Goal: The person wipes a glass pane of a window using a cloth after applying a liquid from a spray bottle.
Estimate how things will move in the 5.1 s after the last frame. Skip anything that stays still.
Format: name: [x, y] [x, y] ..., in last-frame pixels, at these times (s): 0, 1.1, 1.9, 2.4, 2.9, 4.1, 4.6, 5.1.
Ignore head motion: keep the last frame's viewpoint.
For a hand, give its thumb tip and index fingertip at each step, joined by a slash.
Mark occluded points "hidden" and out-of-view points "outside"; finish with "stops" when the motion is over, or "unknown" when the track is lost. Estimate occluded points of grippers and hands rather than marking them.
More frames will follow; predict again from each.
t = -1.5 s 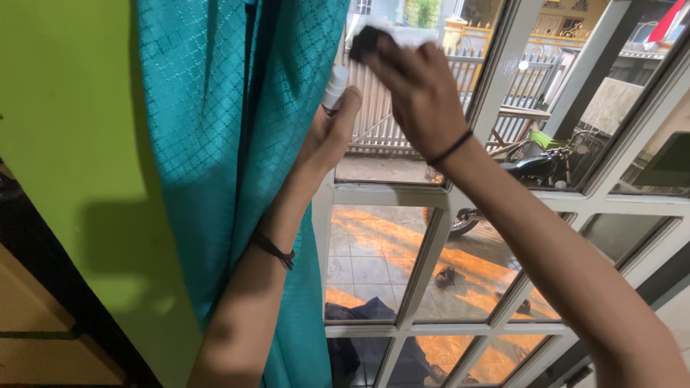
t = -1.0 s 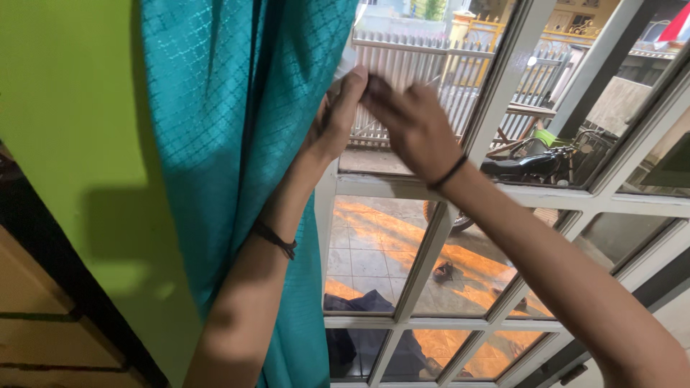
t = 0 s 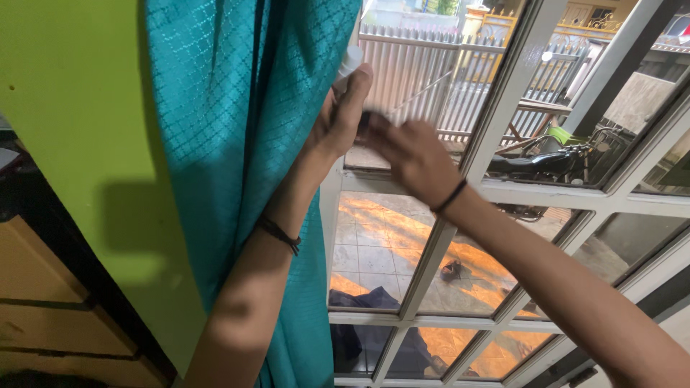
black cloth: [370, 122] hidden [473, 47] [421, 167] hidden hidden hidden hidden
small white spray bottle: [350, 60] [343, 66] [343, 68] [347, 69] [346, 77] [348, 74] [345, 72] [360, 39]
left hand: [366, 73]/[361, 71] [363, 74]/[357, 70] [362, 73]/[352, 70] [368, 74]/[356, 74] [365, 79]/[353, 81] [366, 77]/[357, 75] [366, 76]/[348, 61] [384, 36]/[358, 18]

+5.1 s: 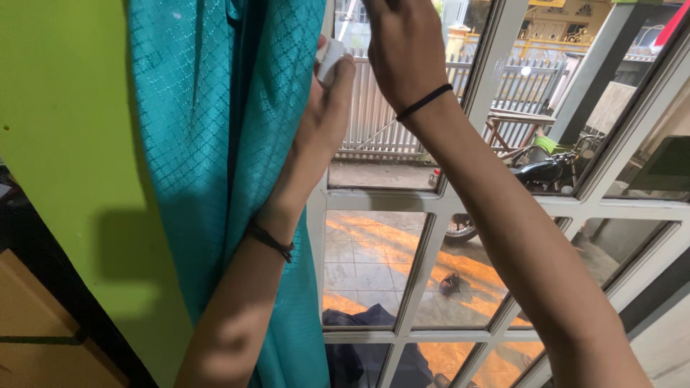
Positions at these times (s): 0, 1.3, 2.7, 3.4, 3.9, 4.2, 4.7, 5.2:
black cloth: hidden [349, 105] hidden hidden hidden [443, 29] stops
small white spray bottle: [330, 59] hidden [312, 66] [319, 63] [326, 60] [326, 66] [327, 62] [327, 69]
left hand: [351, 55]/[327, 40] [339, 62]/[344, 75] [331, 69]/[323, 58] [334, 71]/[333, 97] [342, 68]/[342, 94] [344, 72]/[338, 101] [344, 69]/[336, 104] [344, 68]/[341, 72]
right hand: [391, 24]/outside [359, 131]/[339, 113] unknown

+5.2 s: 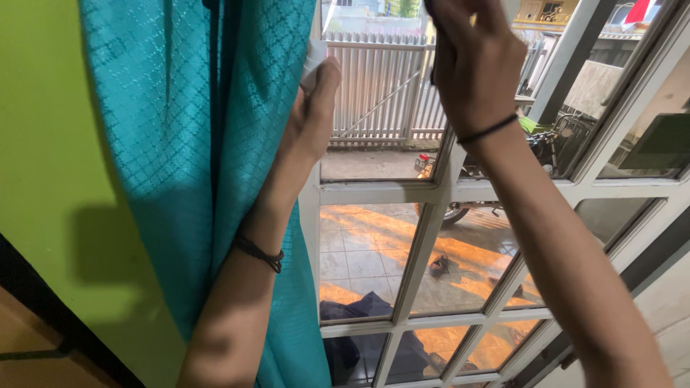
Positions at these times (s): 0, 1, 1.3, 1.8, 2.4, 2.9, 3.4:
black cloth: [433, 13] outside outside [430, 1] outside [373, 30] [355, 37]
left hand: [334, 57]/[330, 62] [337, 62]/[334, 71] [331, 62]/[327, 90] [337, 61]/[327, 101] [333, 54]/[330, 89] [333, 56]/[339, 71] [335, 60]/[338, 69]
right hand: [449, 25]/[438, 17] outside outside outside [377, 18]/outside [368, 49]/[358, 31] [348, 60]/[337, 46]

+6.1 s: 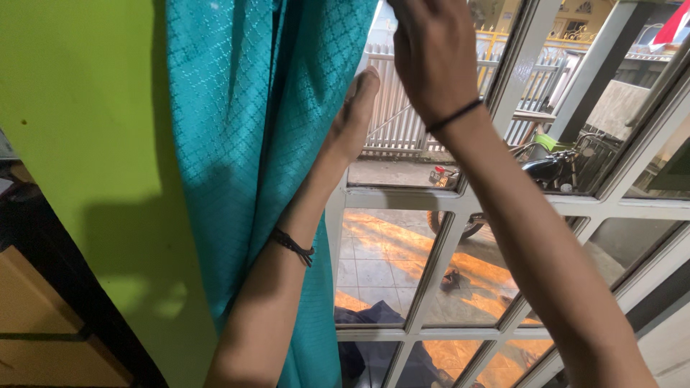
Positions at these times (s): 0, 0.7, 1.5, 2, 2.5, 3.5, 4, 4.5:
black cloth: hidden [382, 57] [358, 146] [364, 149] [376, 150] [400, 151] [436, 111] [461, 39]
small white spray bottle: [362, 65] [362, 62] [352, 58] [352, 65] [346, 67] stops
left hand: [375, 71]/[374, 86] [374, 71]/[377, 87] [364, 65]/[364, 86] [366, 71]/[362, 104] [366, 72]/[361, 97] [363, 73]/[357, 69] [362, 75]/[351, 66] [361, 75]/[346, 61]
right hand: [410, 23]/[397, 5] [388, 90]/[375, 65] [384, 153]/[364, 134] [386, 148]/[367, 135] unknown

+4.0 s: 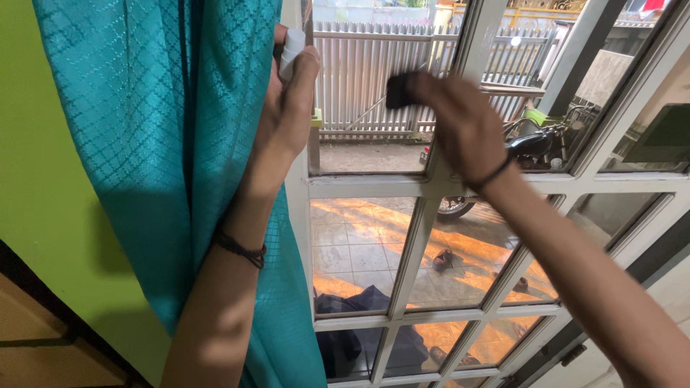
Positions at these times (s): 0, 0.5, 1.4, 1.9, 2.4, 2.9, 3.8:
black cloth: [401, 91] [421, 8] [311, 161] [316, 166] [402, 177] [373, 168] [313, 149]
left hand: [313, 53]/[302, 44] [311, 54]/[295, 39] [318, 54]/[312, 48] [310, 53]/[310, 47] [313, 53]/[300, 84] [311, 58]/[302, 52] [306, 57]/[301, 50]
right hand: [441, 94]/[414, 81] [466, 15]/[434, 5] [336, 172]/[325, 154] [343, 174]/[315, 149] [429, 172]/[405, 162] [465, 48]/[450, 38] [347, 156]/[326, 137]

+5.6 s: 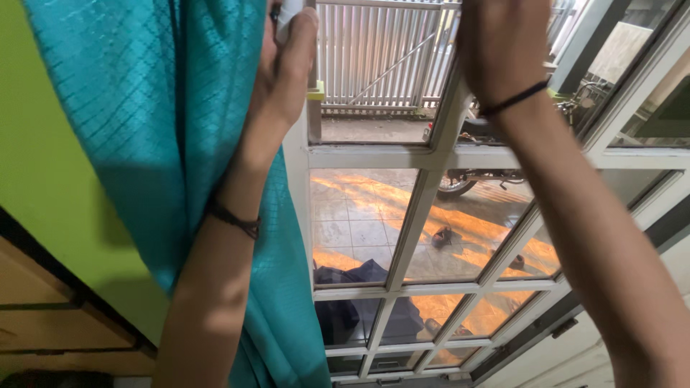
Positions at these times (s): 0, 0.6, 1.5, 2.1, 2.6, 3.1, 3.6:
black cloth: hidden [388, 151] [323, 20] [319, 154] [406, 114] [335, 151] [388, 153]
small white spray bottle: [289, 14] [297, 24] [290, 25] [286, 32] stops
left hand: [307, 18]/[303, 40] [316, 29]/[308, 23] [312, 30]/[307, 21] [306, 27]/[302, 34] [306, 24]/[303, 39] [314, 25]/[310, 36] [310, 23]/[305, 41]

